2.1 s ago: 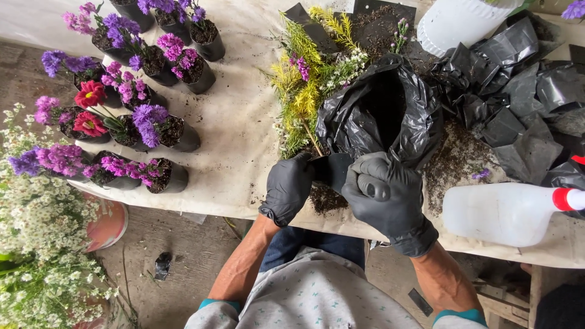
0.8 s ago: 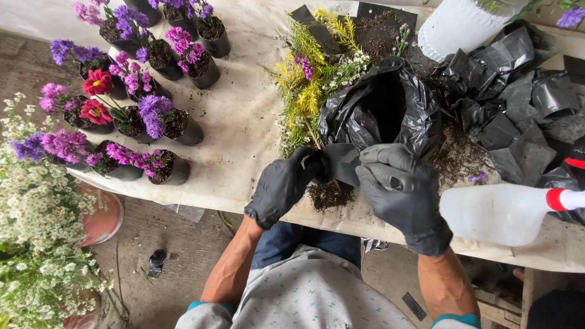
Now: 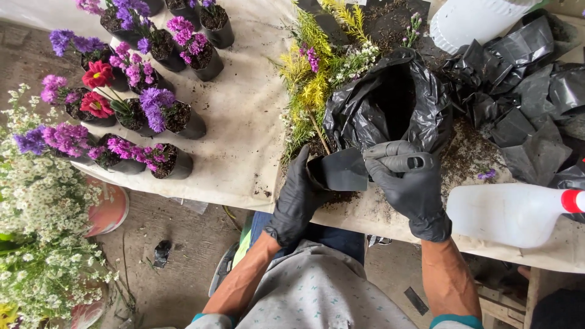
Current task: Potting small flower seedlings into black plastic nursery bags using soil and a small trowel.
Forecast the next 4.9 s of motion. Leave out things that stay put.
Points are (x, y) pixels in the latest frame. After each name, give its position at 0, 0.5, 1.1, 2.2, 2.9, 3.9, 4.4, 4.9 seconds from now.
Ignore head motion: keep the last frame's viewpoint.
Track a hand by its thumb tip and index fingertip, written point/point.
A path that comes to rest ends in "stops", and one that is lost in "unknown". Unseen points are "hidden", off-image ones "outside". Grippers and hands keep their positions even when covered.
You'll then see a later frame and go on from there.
dark grey hand trowel: (364, 168) (372, 168) (352, 175) (360, 187) (361, 192) (361, 191) (352, 189) (356, 188)
small black plastic nursery bag: (318, 175) (322, 174) (319, 174) (332, 173) (324, 172) stops
left hand: (327, 196)/(303, 143) (328, 194)/(316, 155) (331, 179)/(316, 148) (333, 162)/(336, 146) (320, 153)/(318, 153) (317, 159)/(313, 162) stops
right hand: (362, 156)/(369, 148) (370, 156)/(377, 156) (353, 169)/(362, 165) (350, 184)/(356, 181) (357, 185)/(361, 187) (362, 179)/(361, 185) (353, 179)/(352, 188) (360, 182)/(361, 189)

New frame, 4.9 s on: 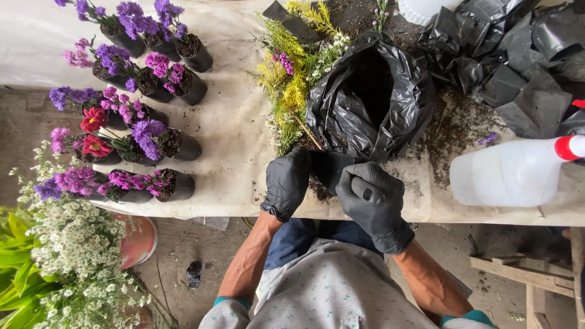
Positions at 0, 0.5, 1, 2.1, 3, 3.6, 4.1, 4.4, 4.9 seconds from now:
dark grey hand trowel: (344, 177) (368, 169) (363, 163) (362, 151) (374, 145) (354, 148) (354, 150) (354, 153) (352, 154)
left hand: (310, 156)/(306, 160) (321, 160)/(320, 148) (321, 167)/(316, 151) (317, 178)/(316, 141) (325, 175)/(314, 152) (326, 185)/(310, 149) (329, 183)/(309, 150) (329, 180)/(310, 149) (326, 179)/(310, 152)
right hand: (347, 170)/(349, 178) (364, 163)/(363, 163) (356, 154)/(353, 154) (357, 144)/(354, 138) (363, 140)/(360, 133) (348, 140)/(343, 135) (347, 144)/(343, 136) (348, 146)/(346, 142) (350, 148)/(346, 145)

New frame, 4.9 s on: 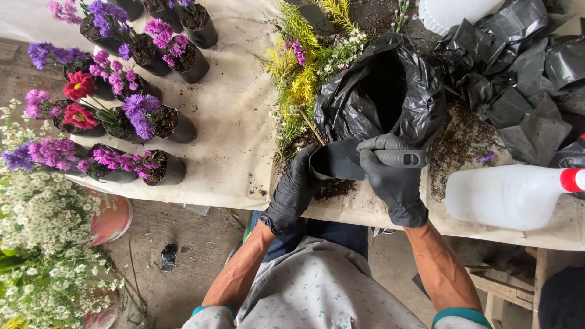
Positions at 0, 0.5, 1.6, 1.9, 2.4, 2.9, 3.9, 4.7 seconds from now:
dark grey hand trowel: (362, 159) (365, 161) (363, 160) (354, 175) (419, 111) (411, 105) (416, 139) (377, 158)
left hand: (327, 179)/(316, 151) (324, 178)/(317, 144) (331, 177)/(312, 150) (330, 176)/(312, 149) (333, 174)/(314, 150) (333, 172)/(312, 146) (329, 172)/(305, 141) (324, 170)/(305, 140)
right hand: (360, 153)/(357, 149) (361, 152)/(358, 148) (360, 154)/(359, 148) (383, 150)/(381, 145) (419, 97)/(418, 103) (400, 101)/(403, 96) (428, 131)/(434, 132) (369, 144)/(377, 140)

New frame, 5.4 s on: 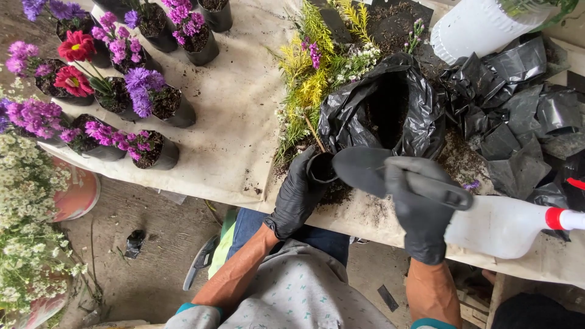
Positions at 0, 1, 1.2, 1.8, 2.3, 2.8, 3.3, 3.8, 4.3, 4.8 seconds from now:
dark grey hand trowel: (388, 176) (418, 139) (430, 138) (422, 138) (439, 143) (434, 164) (401, 179) (383, 179) (384, 181) (426, 140)
left hand: (326, 182)/(313, 148) (335, 165)/(341, 148) (332, 165)/(342, 154) (327, 155)/(330, 148) (323, 154)/(325, 147) (323, 153)/(320, 149) (321, 159)/(310, 164) (320, 156)/(311, 164) (325, 156)/(319, 150) (328, 154)/(326, 148)
right hand: (387, 163)/(393, 158) (414, 135)/(425, 122) (424, 136)/(434, 128) (433, 131)/(436, 126) (451, 140)/(452, 140) (456, 160)/(452, 159) (409, 171)/(412, 167) (381, 168)/(386, 163) (382, 171)/(386, 163) (424, 137)/(435, 127)

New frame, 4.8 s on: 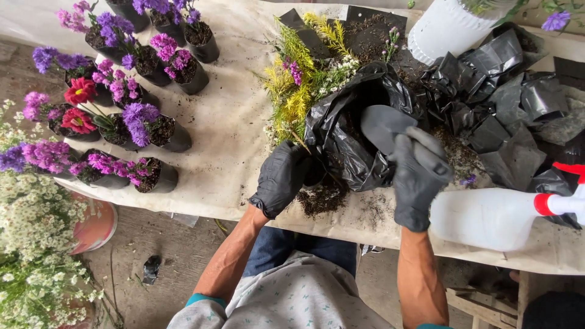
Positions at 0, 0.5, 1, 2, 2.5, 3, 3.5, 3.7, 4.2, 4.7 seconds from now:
dark grey hand trowel: (402, 140) (398, 145) (395, 139) (387, 179) (371, 185) (362, 184) (368, 184) (370, 183) (402, 145) (400, 154)
left hand: (313, 163)/(311, 158) (315, 169)/(313, 158) (314, 170)/(312, 160) (319, 165)/(320, 162) (310, 165)/(311, 159) (312, 167)/(312, 156) (313, 167)/(311, 161) (314, 165)/(312, 155) (323, 184)/(317, 170) (314, 193)/(312, 182)
right hand: (400, 137)/(408, 127) (394, 137)/(400, 132) (407, 137)/(411, 137) (387, 171)/(394, 166) (364, 176)/(370, 169) (357, 177)/(362, 169) (363, 173)/(368, 166) (364, 171)/(371, 164) (399, 182)/(401, 143) (396, 147)/(398, 143)

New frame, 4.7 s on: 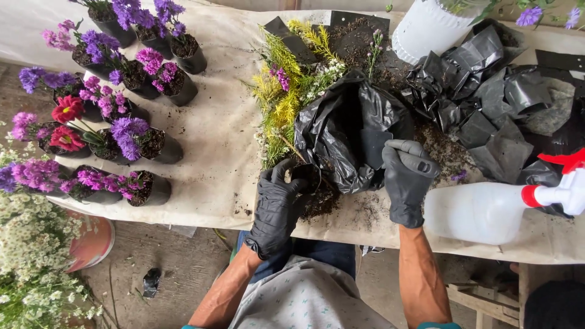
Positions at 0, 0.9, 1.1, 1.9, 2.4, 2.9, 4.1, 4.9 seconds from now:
dark grey hand trowel: (390, 154) (402, 165) (380, 176) (399, 175) (389, 125) (382, 137) (383, 171) (367, 189)
left hand: (308, 197)/(305, 186) (315, 197)/(293, 154) (315, 196)/(294, 157) (312, 192)/(297, 159) (315, 173)/(307, 148) (308, 171)/(308, 152) (294, 173)/(300, 159) (303, 182)/(299, 159)
right hand: (386, 147)/(388, 143) (412, 155)/(412, 156) (381, 164)/(385, 161) (399, 164)/(400, 157) (384, 120)/(388, 113) (374, 136)/(376, 129) (389, 162)/(389, 159) (371, 179)/(373, 176)

